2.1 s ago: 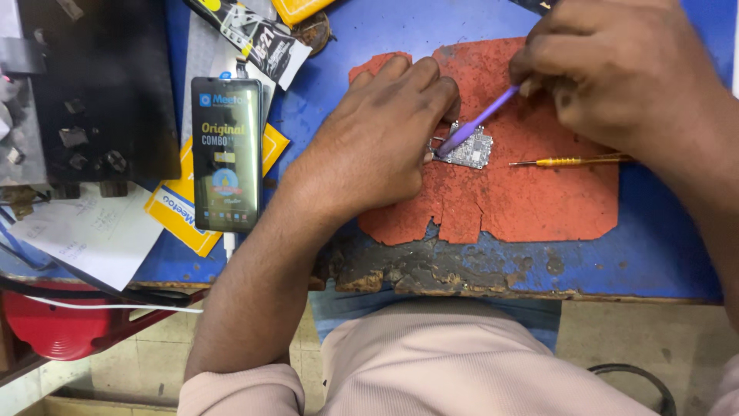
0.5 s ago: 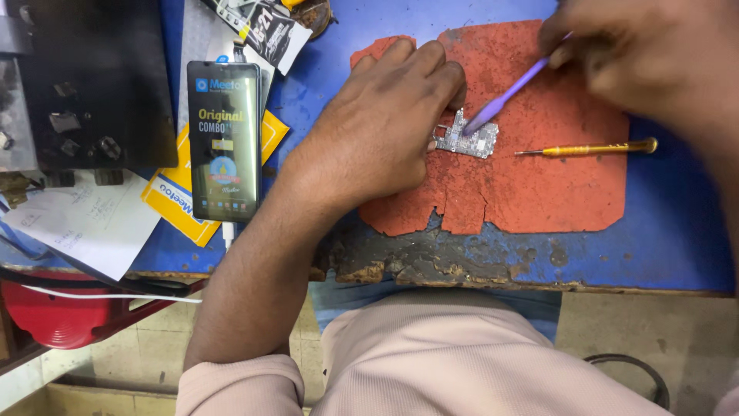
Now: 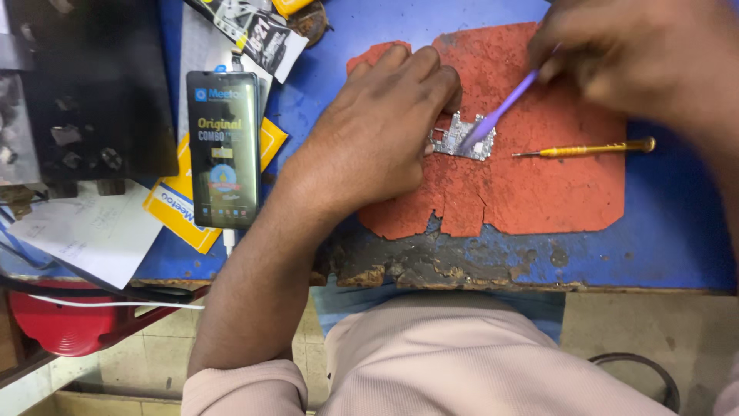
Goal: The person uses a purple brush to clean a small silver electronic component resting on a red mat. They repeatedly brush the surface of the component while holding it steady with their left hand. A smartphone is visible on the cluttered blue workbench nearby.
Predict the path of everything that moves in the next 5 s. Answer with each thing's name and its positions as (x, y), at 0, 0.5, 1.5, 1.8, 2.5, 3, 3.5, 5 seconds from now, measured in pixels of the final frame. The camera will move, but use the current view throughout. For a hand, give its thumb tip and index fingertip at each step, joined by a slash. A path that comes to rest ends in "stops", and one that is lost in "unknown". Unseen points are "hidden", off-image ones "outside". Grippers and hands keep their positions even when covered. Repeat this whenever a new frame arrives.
purple brush: (515, 94) (504, 121) (515, 109) (510, 117) (513, 86) (497, 104) (486, 119) (494, 112)
right hand: (562, 62)/(542, 61) (564, 77)/(543, 77) (573, 71)/(546, 68) (579, 82)/(539, 77) (557, 62)/(532, 63) (553, 71)/(526, 72) (550, 82)/(522, 84) (551, 66)/(531, 75)

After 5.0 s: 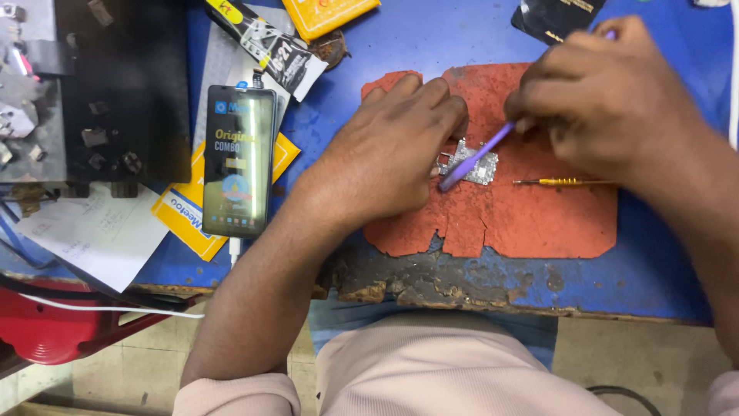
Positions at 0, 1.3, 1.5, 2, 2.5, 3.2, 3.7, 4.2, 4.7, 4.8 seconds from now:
purple brush: (497, 139) (522, 104) (511, 128) (498, 144) (529, 116) (508, 135) (515, 116) (512, 120) (493, 145) (510, 123)
right hand: (550, 100)/(533, 108) (558, 96)/(539, 94) (556, 108)/(535, 104) (554, 112)/(529, 109) (579, 99)/(546, 98) (552, 99)/(539, 101) (552, 103)/(533, 98) (555, 101)/(535, 99) (553, 107)/(535, 111) (555, 98)/(541, 101)

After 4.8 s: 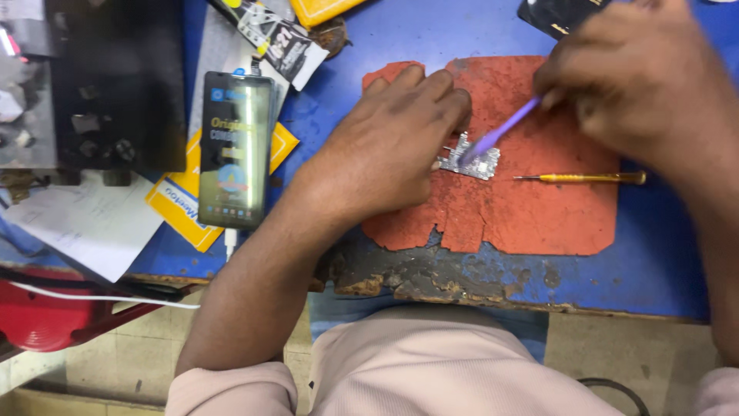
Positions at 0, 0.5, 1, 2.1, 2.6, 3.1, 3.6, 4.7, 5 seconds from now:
purple brush: (516, 118) (496, 139) (527, 109) (523, 130) (514, 144) (539, 112) (508, 133) (499, 135) (503, 130)
right hand: (563, 94)/(549, 96) (554, 107)/(535, 107) (568, 94)/(548, 90) (583, 102)/(551, 100) (581, 111)/(550, 107) (578, 93)/(556, 89) (564, 102)/(543, 99) (554, 119)/(530, 112) (571, 105)/(542, 101)

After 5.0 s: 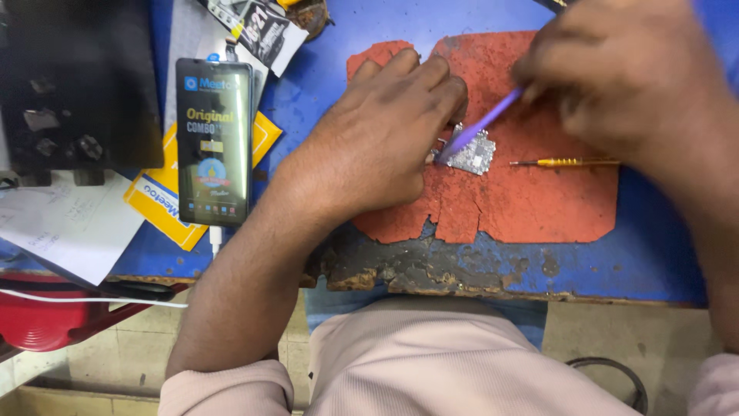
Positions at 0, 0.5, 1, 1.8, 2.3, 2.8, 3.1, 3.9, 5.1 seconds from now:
purple brush: (497, 111) (510, 94) (491, 122) (511, 99) (492, 123) (504, 109) (507, 106) (509, 107) (502, 114)
left hand: (414, 148)/(447, 112) (415, 147)/(444, 113) (418, 146)/(446, 109) (416, 148)/(445, 114) (421, 149)/(448, 113) (416, 147)/(446, 116) (420, 144)/(445, 110) (418, 150)/(444, 111) (439, 180)/(438, 110)
right hand: (569, 81)/(538, 78) (554, 70)/(534, 70) (561, 76)/(540, 85) (566, 71)/(534, 77) (555, 97)/(522, 88) (565, 85)/(527, 77) (562, 84)/(534, 79) (569, 70)/(541, 76) (566, 84)/(553, 85)

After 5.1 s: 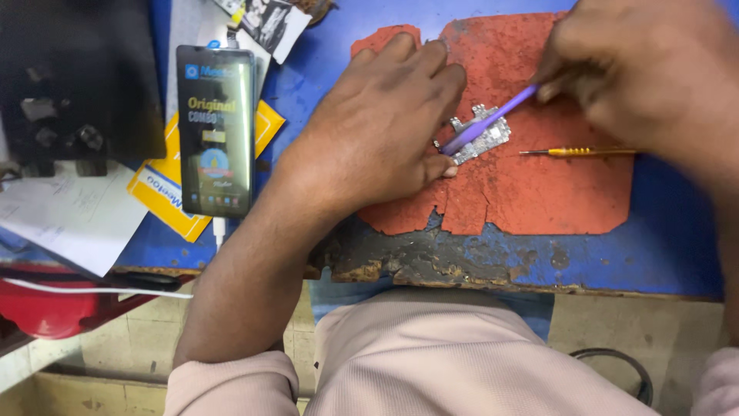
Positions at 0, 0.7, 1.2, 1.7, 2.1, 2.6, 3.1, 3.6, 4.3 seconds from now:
purple brush: (512, 104) (527, 89) (511, 103) (545, 83) (539, 86) (515, 103) (537, 84) (538, 83) (559, 82)
right hand: (580, 72)/(566, 73) (567, 66)/(564, 65) (569, 72)/(564, 73) (574, 58)/(567, 60) (567, 59)/(563, 66) (569, 81)/(569, 76) (581, 52)/(575, 61) (580, 55)/(571, 60) (583, 61)/(578, 65)

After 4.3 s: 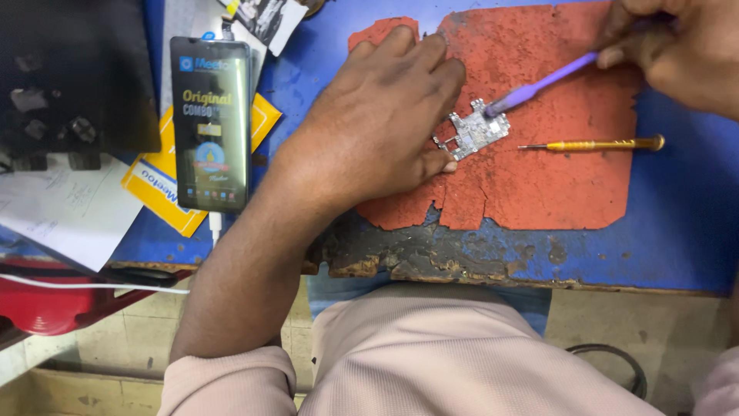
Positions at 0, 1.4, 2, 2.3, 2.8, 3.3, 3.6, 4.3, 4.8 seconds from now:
purple brush: (558, 75) (509, 124) (525, 101) (531, 98) (524, 108) (519, 111) (528, 101) (526, 102) (552, 78)
left hand: (443, 167)/(445, 91) (419, 129)/(437, 94) (418, 129)/(439, 94) (417, 125)/(438, 94) (420, 124)/(438, 96) (418, 124)/(435, 97) (414, 128)/(435, 94) (416, 126)/(439, 91) (454, 168)/(447, 94)
right hand: (582, 53)/(576, 58) (566, 110)/(563, 102) (591, 79)/(571, 83) (584, 74)/(567, 80) (581, 86)/(571, 85) (586, 93)/(573, 90) (588, 80)/(568, 80) (580, 86)/(564, 85) (599, 56)/(601, 63)

